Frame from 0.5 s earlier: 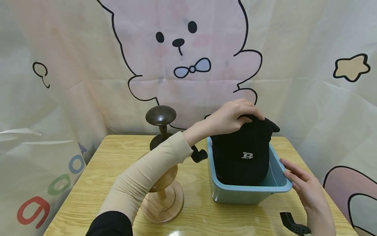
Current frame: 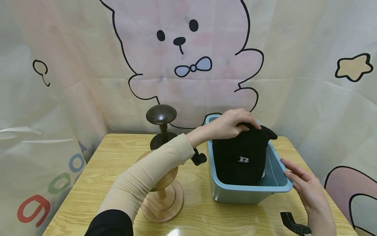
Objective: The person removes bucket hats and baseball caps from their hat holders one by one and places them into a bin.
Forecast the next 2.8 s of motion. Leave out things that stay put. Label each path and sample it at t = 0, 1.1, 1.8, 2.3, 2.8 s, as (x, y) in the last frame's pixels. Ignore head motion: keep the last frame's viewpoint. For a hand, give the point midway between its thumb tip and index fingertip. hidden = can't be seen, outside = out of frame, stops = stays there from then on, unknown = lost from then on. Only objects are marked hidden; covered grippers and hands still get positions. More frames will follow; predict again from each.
left hand: (258, 128) (252, 125) (251, 140) (250, 144) unknown

